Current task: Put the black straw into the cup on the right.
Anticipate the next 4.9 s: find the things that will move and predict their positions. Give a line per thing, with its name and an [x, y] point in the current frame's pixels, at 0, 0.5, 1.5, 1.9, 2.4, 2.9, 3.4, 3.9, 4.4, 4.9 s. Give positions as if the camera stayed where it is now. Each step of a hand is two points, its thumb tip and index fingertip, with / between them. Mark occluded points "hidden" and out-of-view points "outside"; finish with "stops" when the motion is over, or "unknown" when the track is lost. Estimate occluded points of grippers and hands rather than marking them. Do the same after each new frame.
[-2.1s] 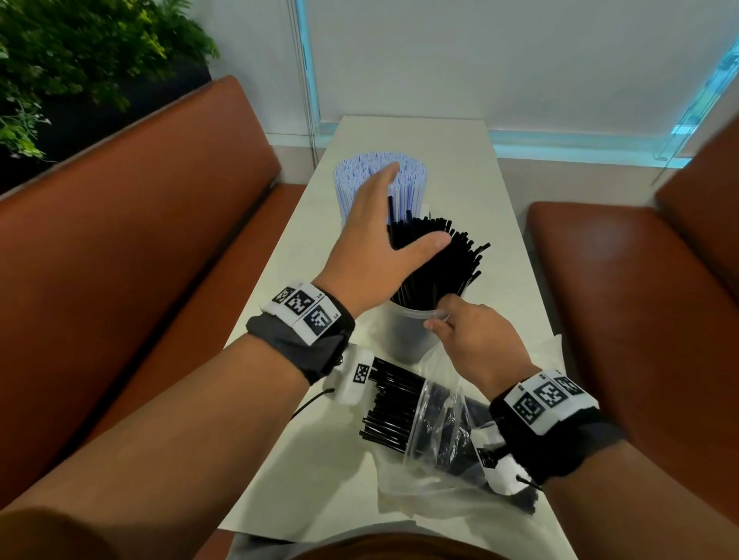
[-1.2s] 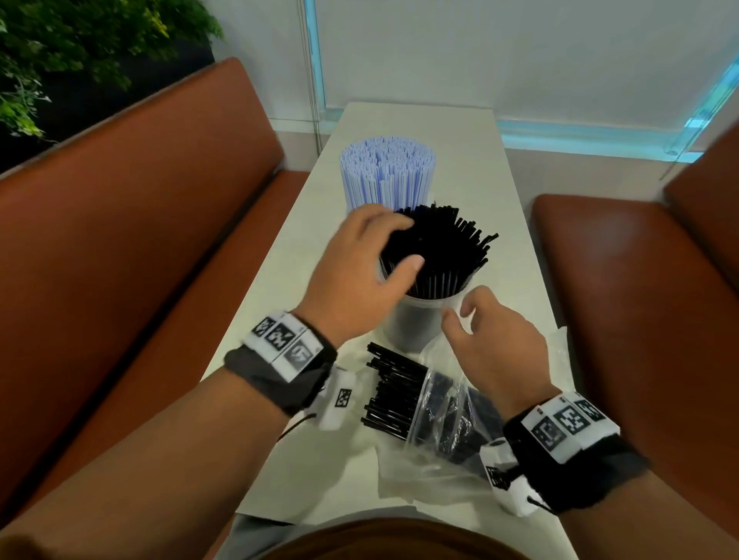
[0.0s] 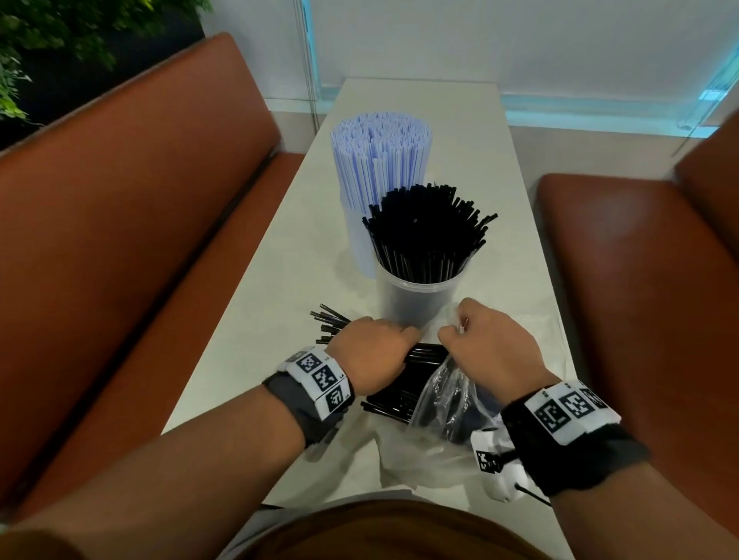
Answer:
bunch of black straws: [381, 341] [333, 333] [398, 245] [377, 226] [363, 237] [360, 168] [405, 221] hidden hidden hidden
left hand: [406, 357]/[406, 343] [323, 344]/[338, 321] [431, 221]/[429, 210] [413, 216]/[407, 204] [384, 205]/[382, 197] [361, 122]/[349, 116] [434, 216]/[417, 210] [449, 226]/[445, 180] [451, 223]/[439, 158] [451, 255]/[451, 206]
right hand: [449, 326]/[459, 329] [461, 292]/[460, 285] [461, 272]/[405, 287] [424, 301]/[416, 260] [403, 353]/[397, 300] [429, 288]/[434, 289] [429, 287]/[432, 286] [430, 288]/[434, 286] [428, 287]/[431, 285] [435, 289]/[433, 290]

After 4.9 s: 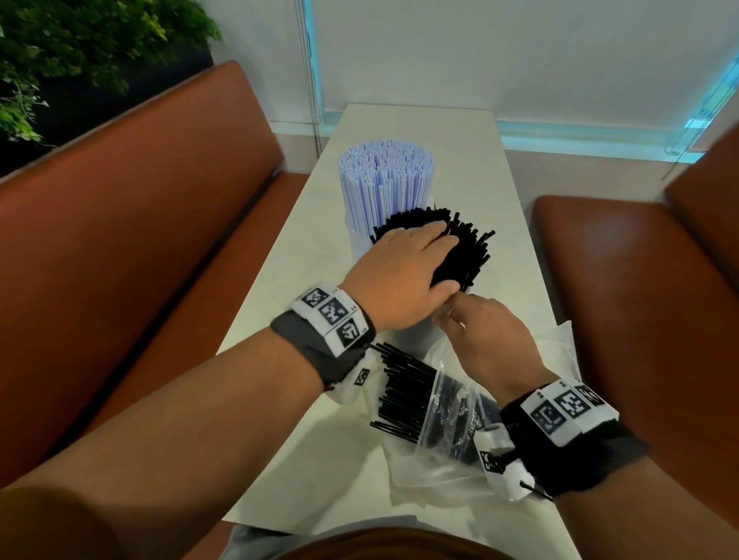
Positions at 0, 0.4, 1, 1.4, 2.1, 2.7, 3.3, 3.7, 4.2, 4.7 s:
bunch of black straws: hidden hidden [402, 377] [371, 366] [377, 353] [375, 250] [389, 262] [367, 226] [405, 227] hidden
left hand: [455, 279]/[455, 231] [404, 361]/[405, 366] [434, 388]/[441, 378] [376, 373]/[377, 359] [420, 357]/[424, 333] [404, 224]/[391, 212] [419, 251]/[408, 244] [380, 188]/[375, 184] [427, 204]/[418, 211] [454, 252]/[451, 215]
right hand: [439, 311]/[437, 312] [446, 347]/[468, 368] [458, 349]/[471, 366] [460, 347]/[471, 346] [452, 312]/[423, 317] [482, 293]/[434, 308] [394, 343]/[403, 338] [434, 341]/[425, 304] [434, 312]/[445, 319] [434, 311]/[441, 317]

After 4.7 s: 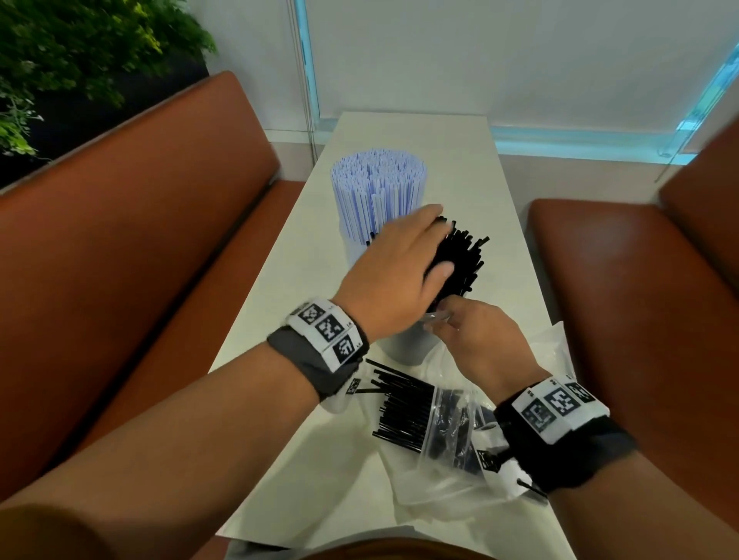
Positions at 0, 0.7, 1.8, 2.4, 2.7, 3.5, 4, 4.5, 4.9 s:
bunch of black straws: hidden hidden [391, 385] [340, 362] [389, 358] [413, 248] [405, 246] [382, 265] [377, 214]
left hand: [447, 260]/[443, 223] [458, 286]/[443, 238] [434, 402]/[433, 382] [334, 369]/[340, 355] [391, 369]/[401, 345] [444, 226]/[434, 218] [434, 247]/[427, 246] [406, 217]/[403, 219] [379, 161]/[373, 165]
right hand: [429, 318]/[436, 324] [435, 320]/[437, 318] [459, 356]/[470, 369] [454, 325]/[464, 331] [452, 313]/[421, 327] [492, 276]/[429, 288] [396, 345]/[402, 331] [440, 337]/[431, 311] [428, 314]/[432, 321]

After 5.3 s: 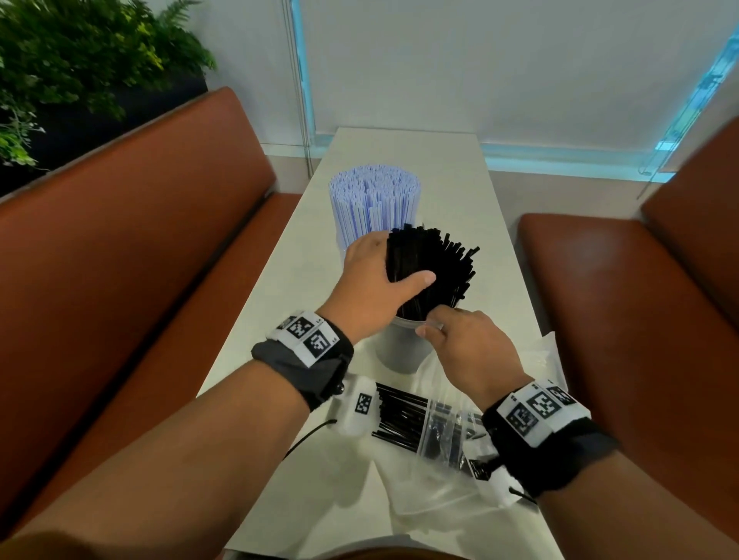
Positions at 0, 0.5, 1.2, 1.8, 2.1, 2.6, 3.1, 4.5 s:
bunch of black straws: hidden hidden hidden hidden hidden hidden [429, 424] [393, 362]
left hand: [433, 270]/[418, 256] [453, 304]/[446, 251] [467, 272]/[467, 249] [470, 245]/[460, 236] [483, 269]/[467, 231] [416, 255]/[415, 240] [432, 415]/[433, 400] [398, 369]/[397, 360]
right hand: [422, 322]/[428, 328] [425, 322]/[432, 331] [425, 320]/[425, 327] [422, 321]/[430, 329] [421, 322]/[430, 329] [425, 317]/[428, 318] [450, 364]/[457, 362] [455, 314]/[427, 331]

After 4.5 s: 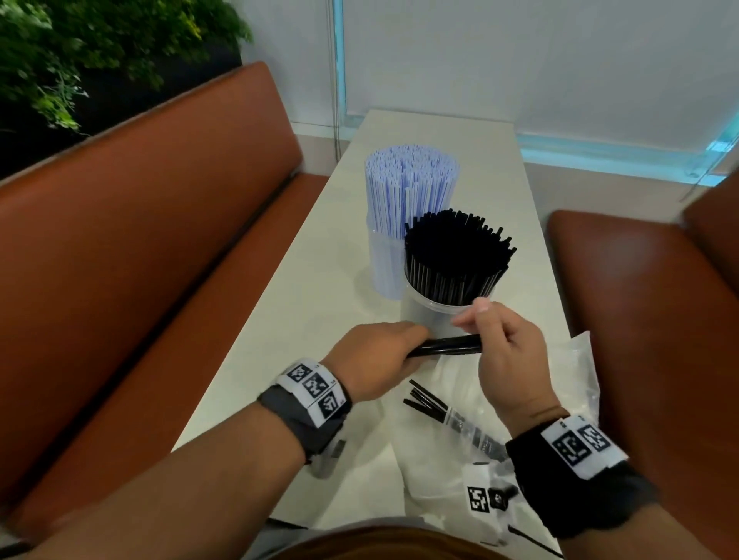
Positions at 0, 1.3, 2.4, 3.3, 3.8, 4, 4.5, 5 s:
clear plastic bag: [468, 421] [468, 421] [468, 421] [468, 421] [491, 434] [490, 440] [477, 427] [477, 427]
bunch of black straws: [421, 346] [426, 269] hidden hidden hidden hidden hidden hidden
small bunch of black straws: [453, 420] [453, 420] [453, 420] [453, 420] [456, 404] [458, 398] [374, 359] [451, 270]
left hand: [425, 355]/[423, 345] [445, 224]/[445, 220] [485, 224]/[447, 176] [439, 280]/[435, 277] [464, 428]/[457, 424] [445, 402]/[450, 402] [377, 367]/[368, 358] [485, 265]/[466, 278]
right hand: [492, 303]/[460, 318] [424, 333]/[430, 342] [456, 306]/[462, 316] [464, 320]/[492, 333] [479, 357]/[478, 365] [494, 361]/[491, 363] [485, 305]/[487, 316] [511, 291]/[460, 303]

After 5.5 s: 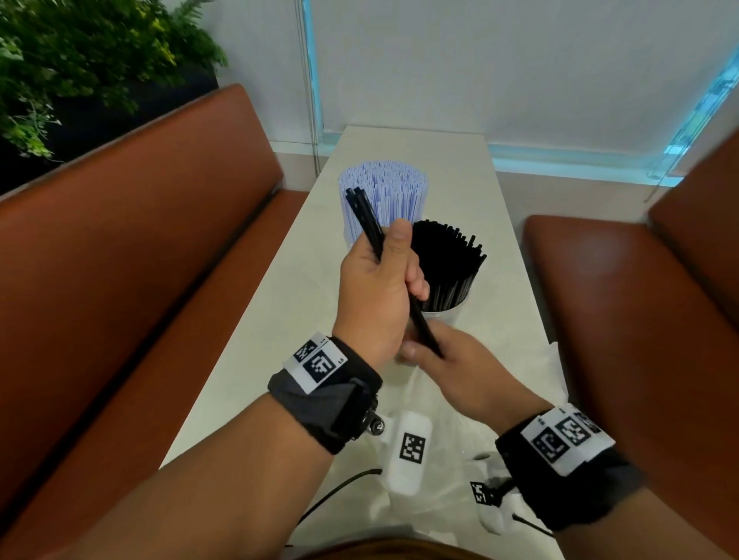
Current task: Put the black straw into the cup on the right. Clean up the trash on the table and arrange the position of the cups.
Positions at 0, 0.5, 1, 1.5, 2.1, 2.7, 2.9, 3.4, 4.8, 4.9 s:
clear plastic bag: [460, 439] [460, 439] [460, 439] [460, 439] [460, 439] [475, 430] [455, 440] [452, 477] [398, 473] [405, 464]
small bunch of black straws: [395, 272] [393, 229] [423, 256] hidden hidden hidden hidden hidden hidden hidden
left hand: [401, 218]/[407, 253] [391, 139]/[386, 200] [450, 247]/[431, 262] [448, 290]/[449, 252] [429, 283]/[420, 266] [416, 357]/[416, 365] [382, 377]/[371, 389] [411, 424]/[380, 413] [391, 373]/[404, 363] [391, 348]/[394, 337]
right hand: [406, 339]/[401, 342] [443, 321]/[440, 306] [435, 311]/[436, 315] [434, 310]/[433, 317] [508, 316]/[507, 297] [534, 351]/[531, 362] [506, 350]/[523, 347] [486, 405]/[526, 426] [397, 444]/[382, 425] [403, 431]/[392, 407]

